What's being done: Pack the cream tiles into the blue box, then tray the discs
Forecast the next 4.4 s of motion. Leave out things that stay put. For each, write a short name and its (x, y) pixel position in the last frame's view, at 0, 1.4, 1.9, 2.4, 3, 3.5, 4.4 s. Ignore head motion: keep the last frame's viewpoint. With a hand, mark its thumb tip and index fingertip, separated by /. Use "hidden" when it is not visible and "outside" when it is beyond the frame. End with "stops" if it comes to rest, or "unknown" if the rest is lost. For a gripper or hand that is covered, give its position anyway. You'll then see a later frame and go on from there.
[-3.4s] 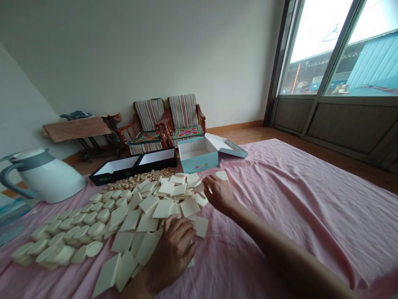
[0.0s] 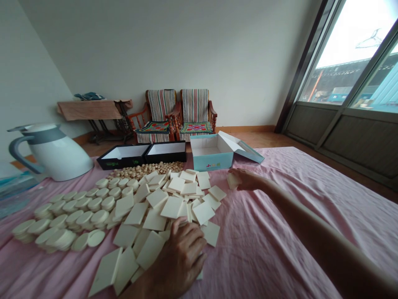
cream square tile: (218, 193) (234, 177) hidden hidden hidden hidden hidden
cream square tile: (204, 180) (204, 180) (204, 180) (204, 180) (217, 175) (227, 174) (238, 177)
right hand: (239, 190)/(228, 172) (236, 184)/(229, 171) (230, 190)/(227, 188) (220, 187)/(212, 179) (217, 182)/(214, 170) (228, 181)/(222, 169) (202, 181)/(201, 176)

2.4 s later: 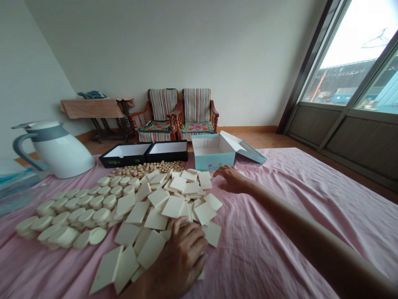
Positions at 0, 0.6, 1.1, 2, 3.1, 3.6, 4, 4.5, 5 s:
cream square tile: (205, 180) (218, 175) (229, 174) (240, 177) stops
cream square tile: hidden (204, 176) (204, 176) (202, 177) (215, 173) (214, 174) (220, 182) (220, 183) hidden
right hand: (221, 188)/(214, 179) (219, 182)/(215, 170) (229, 181)/(224, 169) (204, 181)/(203, 176) (218, 177)/(218, 173) (213, 180)/(214, 171) (221, 188)/(218, 177) (220, 190)/(216, 177) (209, 171)/(209, 172)

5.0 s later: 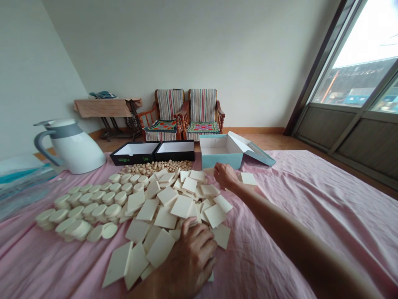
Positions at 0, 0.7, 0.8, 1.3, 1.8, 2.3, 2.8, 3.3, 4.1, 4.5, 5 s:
cream square tile: (215, 174) (230, 181) (229, 181) (228, 181) hidden hidden hidden hidden hidden hidden hidden
cream square tile: (210, 190) (210, 190) (210, 190) (210, 190) (207, 188) (230, 180) hidden hidden hidden hidden hidden
cream square tile: hidden hidden hidden hidden hidden (212, 191) (209, 188) (216, 176) (233, 179) hidden hidden
cream square tile: (223, 203) (223, 203) (223, 203) (223, 203) (223, 203) (223, 203) (223, 203) (223, 203) (224, 203) (231, 176) (233, 178)
right hand: (217, 171)/(216, 172) (231, 186)/(228, 177) (230, 189)/(226, 176) (227, 191)/(223, 176) (204, 193)/(211, 186) (234, 187)/(224, 174) (208, 190)/(212, 187) (213, 182)/(215, 173) (231, 214)/(216, 201) (233, 184)/(228, 171) (235, 163)/(233, 156)

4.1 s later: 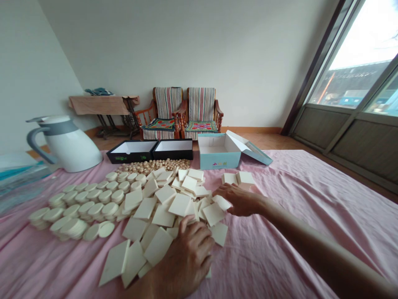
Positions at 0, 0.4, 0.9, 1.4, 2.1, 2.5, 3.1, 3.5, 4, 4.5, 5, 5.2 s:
cream square tile: (222, 202) (229, 174) (230, 176) (230, 176) (230, 176) (230, 176) hidden hidden hidden hidden hidden hidden
cream square tile: (213, 213) (213, 213) (213, 213) (213, 213) (213, 213) (213, 214) (229, 174) stops
cream square tile: hidden hidden hidden hidden hidden hidden (220, 213) (220, 213) (220, 213) (220, 214) (229, 206) (227, 209)
left hand: (216, 255)/(216, 253) (216, 255)/(217, 253) (215, 254)/(217, 253) (215, 253)/(216, 252) (215, 251)/(218, 255) (214, 249)/(213, 259) (214, 250)/(213, 259) (213, 248)/(212, 260) (213, 247)/(213, 257) (212, 252)/(217, 255) (188, 210)/(192, 207) (187, 214)/(191, 212)
right hand: (229, 212)/(213, 200) (231, 182)/(225, 170) (233, 162)/(231, 155) (247, 169)/(246, 173) (233, 185)/(232, 182) (210, 222)/(210, 211) (231, 182)/(227, 171) (264, 166)/(260, 169) (288, 174)/(283, 181) (224, 224)/(214, 204) (225, 207)/(229, 200) (219, 212)/(212, 194)

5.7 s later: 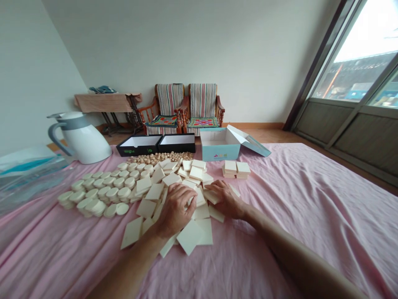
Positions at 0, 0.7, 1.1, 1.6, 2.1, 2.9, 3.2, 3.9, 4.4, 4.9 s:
cream square tile: (212, 197) (230, 194) (234, 192) (258, 187) (258, 186) hidden hidden hidden hidden hidden
cream square tile: (217, 213) (217, 213) (217, 213) (217, 213) (217, 213) (255, 182) (257, 183) (259, 183) (259, 183) hidden
cream square tile: hidden (209, 184) (209, 184) (209, 184) (209, 184) (209, 184) (209, 184) (207, 182) (225, 187) (242, 184)
right hand: (212, 201)/(203, 190) (235, 203)/(222, 185) (235, 200)/(227, 186) (257, 195)/(251, 182) (237, 204)/(221, 194) (256, 190)/(251, 178) (260, 189)/(253, 178) (202, 183)/(202, 177) (228, 195)/(222, 185) (243, 193)/(239, 179)

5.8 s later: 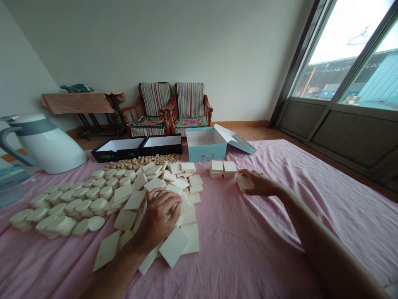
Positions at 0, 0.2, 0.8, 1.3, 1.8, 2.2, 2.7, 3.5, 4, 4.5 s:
cream square tile: (196, 180) (196, 180) (196, 180) (196, 180) (195, 183) (228, 181) (245, 179) hidden hidden hidden
cream square tile: (197, 189) (197, 189) (197, 189) (197, 189) (197, 189) (197, 189) (197, 189) (234, 180) (248, 180) (248, 180)
right hand: (247, 192)/(237, 174) (249, 191)/(238, 176) (240, 186)/(237, 175) (209, 187)/(202, 178) (194, 190)/(195, 181) (231, 190)/(225, 176) (240, 183)/(233, 172) (236, 188)/(228, 174) (246, 177)/(239, 167) (196, 206)/(189, 193)

